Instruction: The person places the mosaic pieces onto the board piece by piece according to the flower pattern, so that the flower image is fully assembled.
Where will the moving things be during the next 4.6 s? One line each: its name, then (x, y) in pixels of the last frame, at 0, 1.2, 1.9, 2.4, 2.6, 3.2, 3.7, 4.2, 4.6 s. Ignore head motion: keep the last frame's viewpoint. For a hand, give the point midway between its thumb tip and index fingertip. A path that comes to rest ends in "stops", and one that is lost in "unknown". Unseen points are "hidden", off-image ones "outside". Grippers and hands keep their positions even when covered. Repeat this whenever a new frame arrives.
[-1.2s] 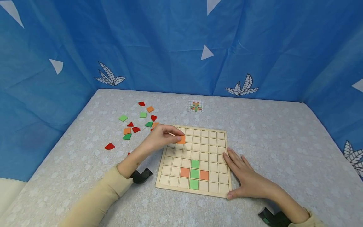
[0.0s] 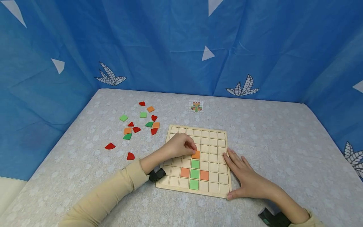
orange square tile: (156, 125) (156, 125) (156, 125) (156, 124) (156, 124) (159, 123) (179, 135) (188, 143) (188, 145)
left hand: (196, 154) (157, 120) (155, 125) (154, 125) (154, 125) (158, 122) (179, 132) (188, 142) (188, 144)

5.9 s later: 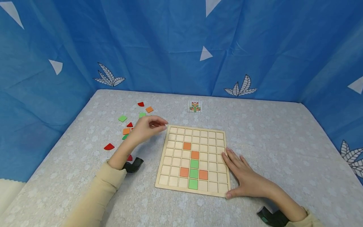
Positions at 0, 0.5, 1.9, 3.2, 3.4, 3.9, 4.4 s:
orange square tile: (126, 131) (126, 131) (128, 132) (142, 122) (161, 121) (192, 139) (193, 143)
left hand: (165, 127) (129, 119) (127, 132) (142, 121) (162, 121) (193, 138) (194, 142)

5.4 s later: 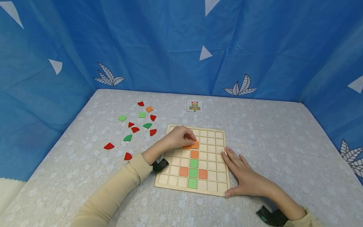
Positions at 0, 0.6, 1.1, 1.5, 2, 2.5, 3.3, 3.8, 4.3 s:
orange square tile: (149, 109) (149, 109) (149, 109) (149, 109) (149, 109) (149, 109) (152, 103) (185, 116) (200, 130)
left hand: (195, 144) (195, 146) (196, 144) (183, 129) (150, 102) (148, 109) (152, 102) (184, 115) (201, 128)

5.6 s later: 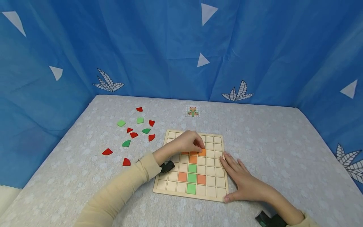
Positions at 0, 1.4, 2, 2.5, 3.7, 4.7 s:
left hand: (203, 152) (178, 131) (118, 114) (119, 120) (119, 123) (117, 116)

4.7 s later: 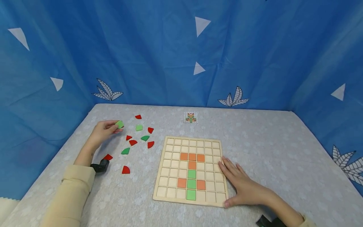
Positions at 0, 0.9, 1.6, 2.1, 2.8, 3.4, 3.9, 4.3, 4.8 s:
light green square tile: (120, 124) (143, 135) (164, 155) (173, 167) (174, 171) stops
left hand: (117, 123) (142, 135) (163, 156) (172, 167) (174, 172) (173, 168) (141, 122) (136, 122) (137, 127)

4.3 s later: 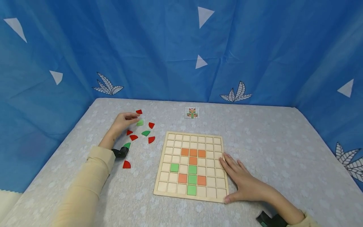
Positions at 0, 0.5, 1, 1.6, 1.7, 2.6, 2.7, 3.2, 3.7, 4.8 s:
light green square tile: (140, 123) (140, 122) (140, 122) (141, 122) (143, 121) (181, 128) (187, 133) (209, 164) (211, 170) (211, 172)
left hand: (137, 117) (138, 123) (137, 122) (138, 120) (139, 119) (179, 127) (185, 132) (208, 163) (210, 169) (210, 161)

